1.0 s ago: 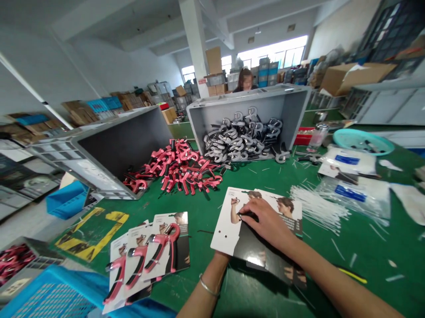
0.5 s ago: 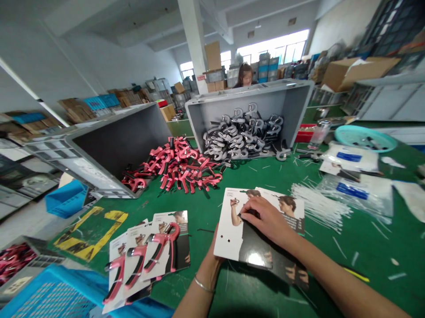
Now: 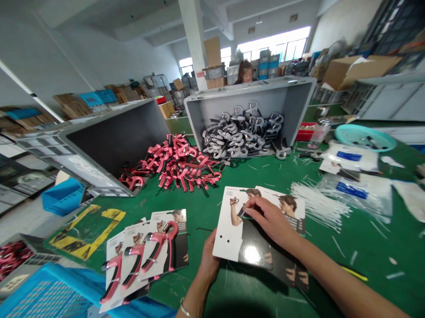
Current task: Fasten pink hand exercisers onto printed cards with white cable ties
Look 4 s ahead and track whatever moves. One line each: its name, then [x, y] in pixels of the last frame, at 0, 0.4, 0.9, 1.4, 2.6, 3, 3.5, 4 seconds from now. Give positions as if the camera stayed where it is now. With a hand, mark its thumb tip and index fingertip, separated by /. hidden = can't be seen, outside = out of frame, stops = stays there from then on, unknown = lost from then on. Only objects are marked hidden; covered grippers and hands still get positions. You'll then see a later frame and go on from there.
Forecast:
printed backing card: [242, 227] [241, 228] [243, 219] [248, 219] [251, 219] [255, 225] [287, 215] [286, 211]
white cable tie: [242, 211] [241, 210] [248, 206] [250, 204] [252, 212] hidden hidden hidden
right hand: [247, 208]/[246, 211] [247, 208]/[248, 208] [258, 203]/[257, 203] [260, 205]/[255, 209] [253, 214]/[251, 214] [258, 214]/[255, 219] [330, 226]/[324, 226] [311, 209]/[309, 211]

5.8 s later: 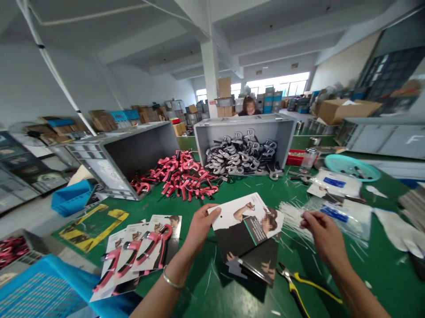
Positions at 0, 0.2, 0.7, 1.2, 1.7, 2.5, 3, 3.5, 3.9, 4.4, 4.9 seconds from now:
printed backing card: [244, 224] [244, 226] [214, 214] [218, 214] [224, 218] [225, 223] [227, 225] [225, 227] [226, 228] stops
white cable tie: [307, 217] [279, 193] [226, 198] [226, 199] [224, 200] [223, 207] [223, 208] [221, 210] [221, 210] [217, 222] [214, 216]
left hand: [221, 208]/[221, 207] [220, 204]/[221, 210] [211, 198]/[216, 205] [208, 200]/[215, 205] [218, 219]/[217, 217] [219, 223]/[220, 215] [223, 227]/[223, 222] [221, 226]/[220, 218] [221, 227]/[221, 221] [213, 221]/[214, 215] [214, 218]/[214, 213]
right hand: [304, 212]/[303, 214] [270, 197]/[271, 197] [222, 198]/[221, 199] [220, 203]/[220, 205] [221, 204]/[221, 206] [219, 209]/[217, 212] [220, 210]/[217, 212] [221, 210]/[217, 213] [222, 210]/[218, 213] [217, 225]/[216, 220] [215, 215]/[214, 217]

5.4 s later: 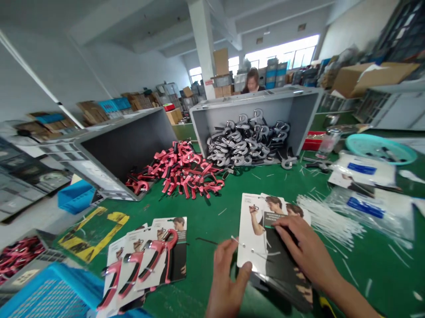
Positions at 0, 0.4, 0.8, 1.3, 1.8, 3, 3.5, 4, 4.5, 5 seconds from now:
pink hand exerciser: [212, 186] [211, 187] [205, 190] [290, 217] [265, 221] [265, 233] [266, 238] [266, 240] [266, 242] [261, 230]
white cable tie: [271, 254] [271, 254] [271, 254] hidden hidden [263, 225] [266, 222] [264, 225] [261, 227] [262, 218]
left hand: [239, 258]/[235, 240] [209, 199]/[212, 191] [213, 204]/[211, 194] [244, 238]/[249, 222] [243, 218]/[244, 204] [262, 219]/[266, 219] [263, 224]/[266, 225] [263, 224]/[266, 227] [261, 223]/[263, 226] outside
right hand: [280, 229]/[276, 227] [277, 224]/[273, 223] [281, 218]/[275, 221] [288, 212]/[284, 223] [265, 215]/[261, 212] [271, 242]/[266, 240] [269, 230]/[266, 236] [267, 236]/[265, 242] [266, 230]/[266, 236] [270, 219]/[267, 217]

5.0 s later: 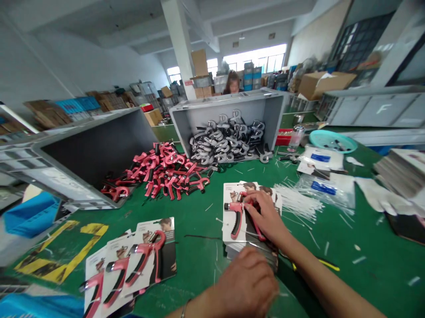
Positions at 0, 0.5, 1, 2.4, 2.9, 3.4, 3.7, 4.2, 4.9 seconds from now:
printed backing card: [244, 216] [244, 216] [244, 216] [244, 216] [244, 216] [244, 216] [244, 216] [244, 216] [247, 225]
pink hand exerciser: [242, 213] [239, 211] [239, 211] [243, 210] [243, 209] [247, 210] [251, 211] [249, 219] [245, 219]
yellow and black cutting pliers: [319, 264] [319, 264] [319, 264] [319, 264] [319, 264] [319, 264] [295, 257] [301, 263] [324, 287]
white cable tie: hidden [232, 231] [232, 227] [239, 228] [236, 231] [238, 234] [238, 236] [240, 239] hidden
left hand: [276, 287]/[276, 289] [234, 231]/[230, 223] [229, 228]/[234, 226] [238, 229]/[238, 232] [239, 237]/[239, 227] [245, 211]/[248, 201] [255, 220]/[256, 222] [211, 224]/[214, 218] [235, 226]/[230, 213]
right hand: [249, 203]/[247, 203] [243, 234]/[241, 236] [242, 225]/[237, 227] [242, 232]/[243, 232] [244, 229]/[244, 234] [283, 231]/[278, 228] [297, 273]/[297, 246] unknown

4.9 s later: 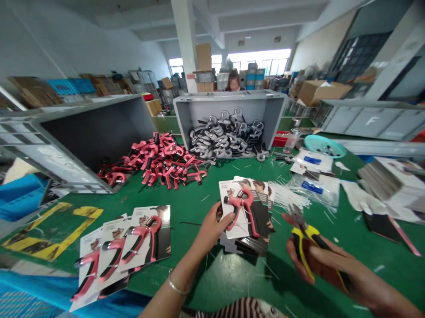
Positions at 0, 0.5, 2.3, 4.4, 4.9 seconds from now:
printed backing card: [244, 209] [240, 207] [212, 186] [117, 213] [117, 213]
pink hand exerciser: [242, 206] [239, 205] [215, 185] [115, 218] [115, 218]
yellow and black cutting pliers: [305, 238] [266, 207] [259, 239] [292, 247] [292, 247]
left hand: [231, 213]/[227, 202] [235, 213]/[231, 198] [201, 189]/[201, 189] [164, 217]/[164, 210] [204, 190]/[203, 182]
right hand: [307, 244]/[285, 221] [275, 207]/[250, 194] [256, 248]/[249, 223] unknown

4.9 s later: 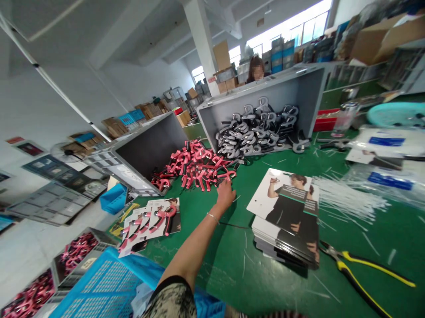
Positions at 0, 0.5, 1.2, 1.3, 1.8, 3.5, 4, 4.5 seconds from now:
printed backing card: [277, 201] [277, 201] [277, 201] [277, 201] [284, 201] [255, 210] [254, 208] [258, 212]
pink hand exerciser: [226, 177] [227, 173] [218, 208] [217, 213] [233, 246] stops
white cable ties: hidden hidden hidden hidden [369, 214] [264, 192] [268, 191] [264, 197]
left hand: [233, 191]/[232, 183] [230, 183]/[230, 178] [225, 218]/[219, 210] [224, 223]/[219, 215] [260, 197]/[257, 195] [249, 205]/[249, 206] [248, 202]/[250, 204] [249, 210]/[248, 207]

